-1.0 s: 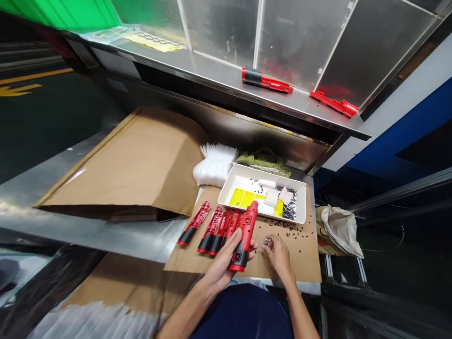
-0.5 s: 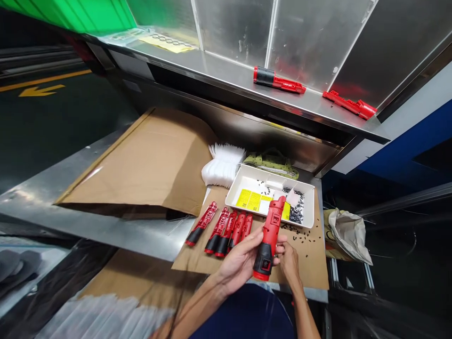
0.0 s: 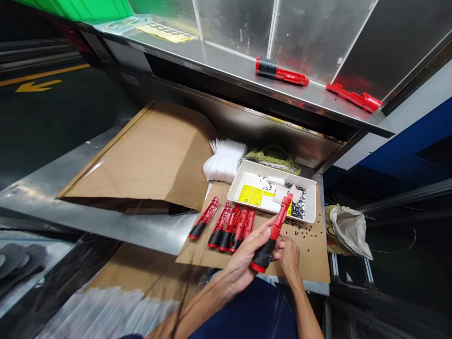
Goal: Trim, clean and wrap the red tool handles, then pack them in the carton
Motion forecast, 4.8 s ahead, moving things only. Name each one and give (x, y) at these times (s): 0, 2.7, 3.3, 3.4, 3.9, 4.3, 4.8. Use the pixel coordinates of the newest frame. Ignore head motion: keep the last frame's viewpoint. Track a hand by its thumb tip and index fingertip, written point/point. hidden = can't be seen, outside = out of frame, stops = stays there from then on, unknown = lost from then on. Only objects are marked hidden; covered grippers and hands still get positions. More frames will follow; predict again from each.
red tool handle with black grip: (273, 234) (292, 244) (293, 245) (293, 247) stops
left hand: (274, 226)/(281, 218) (295, 239)/(299, 225) (298, 238)/(301, 226) (299, 240)/(301, 227) (300, 242)/(303, 230) stops
right hand: (277, 238)/(278, 244) (300, 298)/(305, 296) unknown

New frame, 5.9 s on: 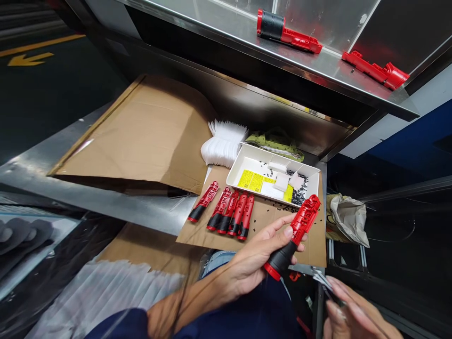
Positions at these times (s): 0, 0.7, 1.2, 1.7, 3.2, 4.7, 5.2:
red tool handle with black grip: (292, 237) (268, 204) (248, 220) (252, 227) (260, 210) (264, 211) (258, 198)
small metal clippers: (325, 284) (293, 236) (283, 220) stops
left hand: (300, 230)/(305, 219) (267, 200)/(280, 194) (270, 239)/(268, 223) (277, 245)/(276, 233) (271, 221)/(270, 211) (277, 225)/(283, 205) (264, 209)/(263, 193)
right hand: (321, 308)/(331, 306) (295, 228)/(293, 222) (291, 240)/(285, 238) (290, 240)/(280, 237) (308, 240)/(302, 236) (308, 237)/(293, 232) (306, 215)/(303, 212)

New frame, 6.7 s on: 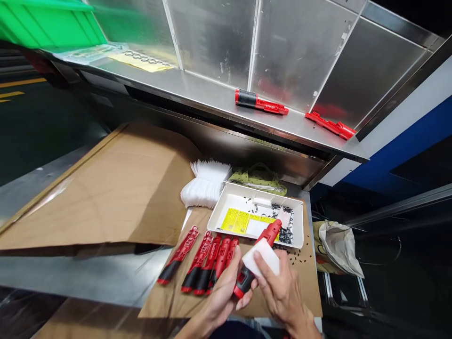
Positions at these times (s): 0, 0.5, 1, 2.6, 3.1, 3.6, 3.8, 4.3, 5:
red tool handle with black grip: (257, 259) (265, 266) (263, 273) (266, 278) outside outside outside outside outside
white cleaning sponge: (261, 258) (265, 270) (281, 262) (296, 258) outside outside outside outside outside
left hand: (244, 243)/(257, 268) (252, 253)/(270, 269) (249, 252)/(269, 261) (259, 268)/(267, 266) outside outside outside outside outside
right hand: (269, 263)/(261, 241) (275, 273)/(266, 249) (290, 265)/(283, 243) (299, 267)/(286, 248) outside outside outside outside outside

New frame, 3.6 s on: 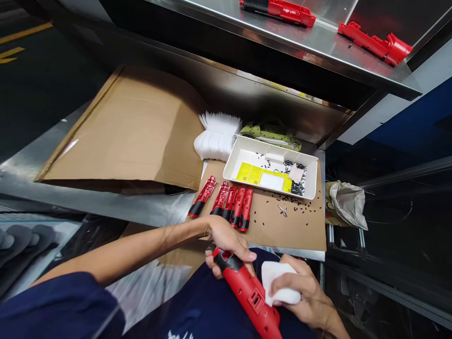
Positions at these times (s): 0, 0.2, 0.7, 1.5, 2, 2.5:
red tool handle with black grip: (247, 292) (249, 293) (249, 290) (249, 289) (248, 289) (263, 254)
white cleaning sponge: (280, 282) (278, 281) (279, 284) (279, 281) (286, 294) hidden
left hand: (257, 264)/(252, 302) (258, 264)/(249, 305) (265, 263)/(246, 307) (260, 269)/(270, 280) (264, 247)/(270, 284) (260, 226)/(268, 254)
right hand: (271, 309)/(268, 302) (273, 305)/(269, 303) (274, 304)/(270, 307) (265, 293)/(261, 294) (274, 304)/(269, 307) unknown

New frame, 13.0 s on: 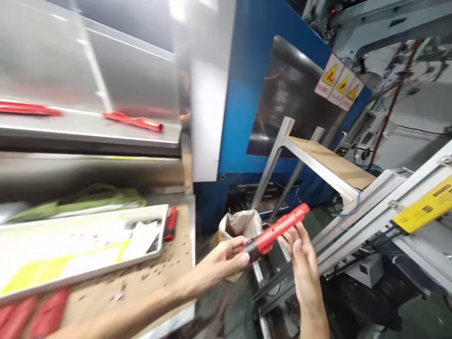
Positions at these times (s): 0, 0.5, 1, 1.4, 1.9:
white cleaning sponge: (143, 239) (143, 239) (143, 239) (128, 263) (132, 256)
red tool handle with black grip: (275, 233) outside outside outside outside
left hand: (255, 255)/(259, 252) outside outside outside outside
right hand: (299, 242)/(297, 221) (208, 319)/(195, 291) (107, 322)/(119, 321) (109, 252)/(121, 248) (92, 310)/(104, 312)

